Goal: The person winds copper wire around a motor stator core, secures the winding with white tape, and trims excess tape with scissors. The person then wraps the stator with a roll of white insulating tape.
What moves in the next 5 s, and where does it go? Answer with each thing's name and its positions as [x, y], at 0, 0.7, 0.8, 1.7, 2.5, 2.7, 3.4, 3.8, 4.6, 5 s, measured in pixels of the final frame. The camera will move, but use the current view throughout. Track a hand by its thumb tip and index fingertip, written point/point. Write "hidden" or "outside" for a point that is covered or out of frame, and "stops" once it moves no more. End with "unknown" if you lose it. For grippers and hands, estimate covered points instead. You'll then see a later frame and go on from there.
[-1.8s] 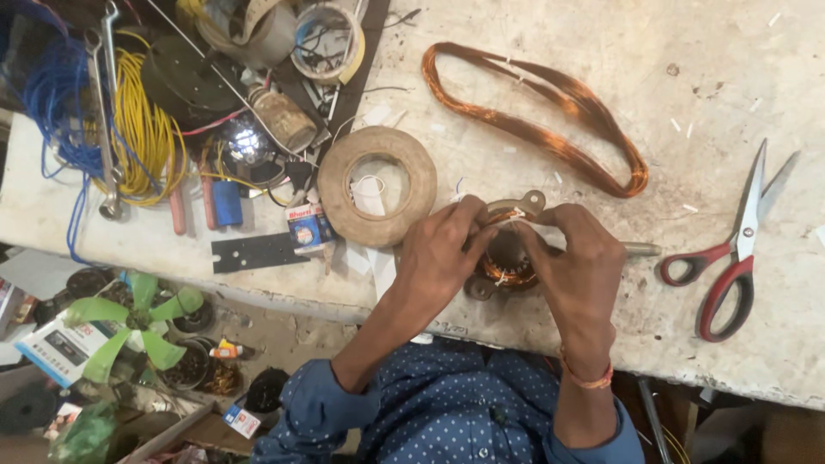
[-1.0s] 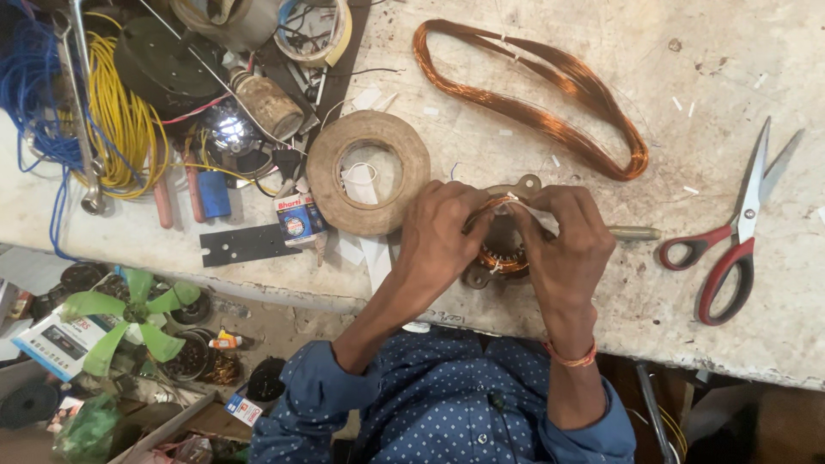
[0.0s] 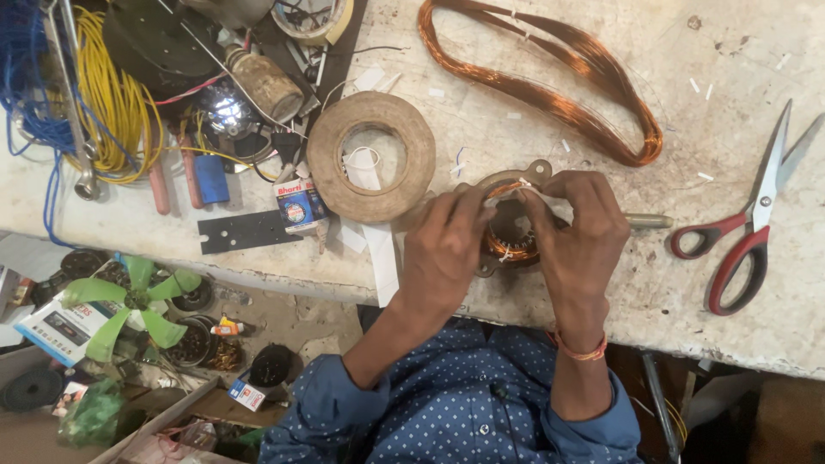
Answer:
motor stator with copper windings: [511, 220] [514, 221] [512, 221] [511, 222] [515, 222] [515, 222] [519, 228] [521, 238] [517, 220] [520, 220]
left hand: [481, 213]/[479, 190] [502, 200]/[508, 184] [499, 199]/[504, 188] [502, 191]/[503, 180] [524, 194]/[522, 175] [524, 184]/[526, 176] [525, 198]/[526, 182] [524, 203]/[519, 193] [501, 195]/[494, 180] [496, 208]/[491, 185]
right hand: [526, 193]/[550, 187] [538, 197]/[553, 191] [540, 200]/[553, 195] [540, 214]/[555, 182] [552, 196]/[555, 187] [554, 195]/[557, 188] [568, 211]/[572, 199] [559, 219]/[563, 209] [569, 215]/[571, 208] [550, 220]/[559, 204]

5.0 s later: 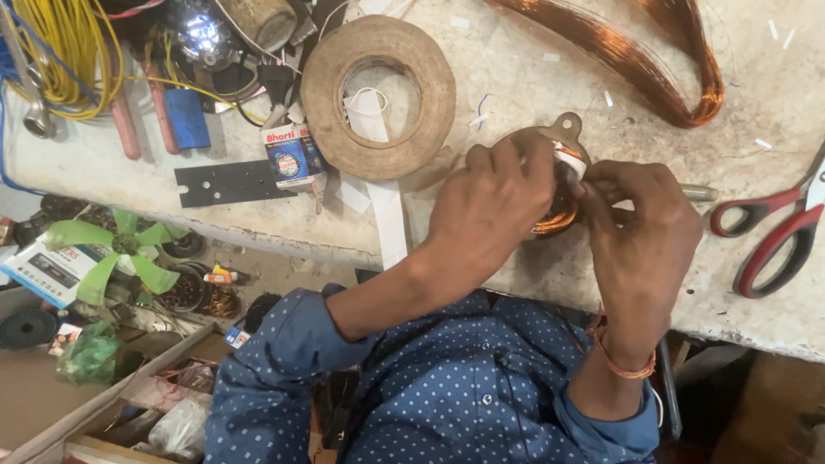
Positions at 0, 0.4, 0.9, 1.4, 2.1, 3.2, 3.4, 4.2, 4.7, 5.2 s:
white insulating paper strip: [570, 162] [569, 161] hidden hidden [574, 166] [566, 161] [561, 160] [548, 153] stops
left hand: [518, 170]/[515, 142] [523, 167]/[520, 144] [533, 151]/[546, 114] [535, 171]/[521, 167] [528, 156]/[523, 130] [522, 168]/[516, 142] [510, 170]/[505, 141] [507, 166]/[510, 142] [512, 170]/[521, 133] [516, 164]/[519, 130]
right hand: [580, 187]/[593, 169] [581, 179]/[589, 171] [577, 155]/[569, 118] [563, 196]/[566, 128] [568, 167]/[571, 135] [575, 182]/[581, 177] [570, 186]/[579, 178] [569, 184]/[586, 177] [575, 184]/[589, 179] [577, 184]/[588, 177]

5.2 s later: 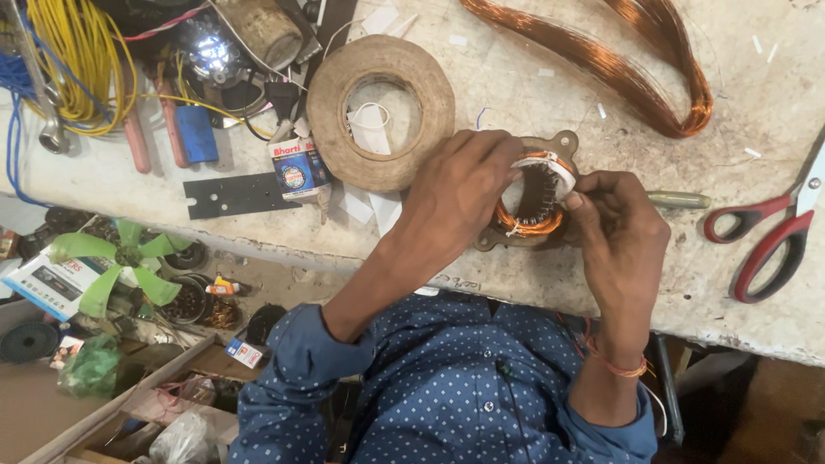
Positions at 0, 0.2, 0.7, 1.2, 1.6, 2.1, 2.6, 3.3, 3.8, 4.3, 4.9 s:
motor stator with copper windings: [530, 192] [529, 191] [526, 190] [533, 205] [537, 215] [538, 224] [531, 225] stops
white insulating paper strip: [545, 162] [542, 163] [542, 163] [530, 184] [515, 209] [515, 235] [519, 249] stops
left hand: [515, 175]/[517, 142] [527, 233]/[531, 184] [514, 244]/[532, 210] [576, 261]/[558, 218] [501, 233]/[494, 187] [512, 226]/[502, 177] [503, 170]/[514, 159] [499, 178]/[510, 155] [518, 180]/[522, 155] [529, 179]/[535, 164] [543, 192]/[564, 177]
right hand: [574, 193]/[584, 186] [595, 195]/[595, 186] [593, 194]/[590, 185] [590, 179]/[587, 165] [563, 150]/[560, 138] [588, 182]/[576, 174] [537, 176]/[538, 169] [541, 170]/[544, 161] [541, 163]/[542, 161] [587, 194]/[585, 195] [598, 210]/[597, 206]

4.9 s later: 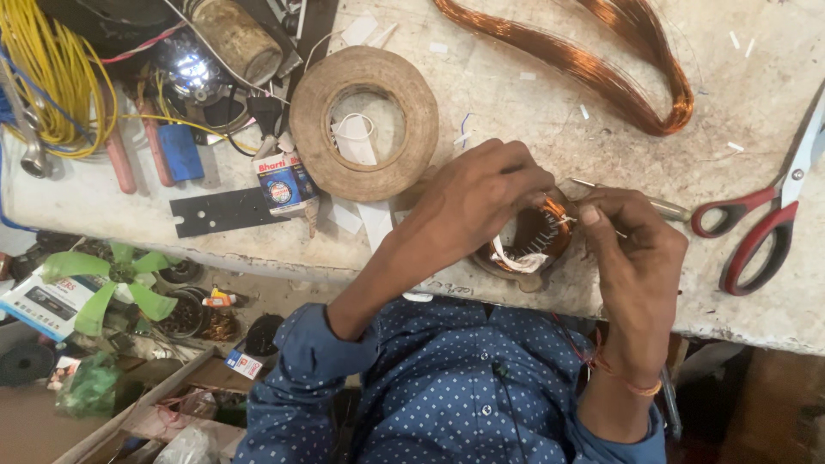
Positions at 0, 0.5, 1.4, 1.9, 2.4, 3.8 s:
left hand: [530, 195]/[550, 179] [556, 202]/[570, 178] [560, 187]/[556, 183] [563, 198]/[555, 193] [549, 190]/[553, 187] [505, 204]/[519, 187]
right hand: [585, 210]/[584, 206] [571, 203]/[567, 201] [580, 222]/[570, 214] [576, 224]/[566, 216] [575, 227]/[565, 217] [575, 208]/[575, 212]

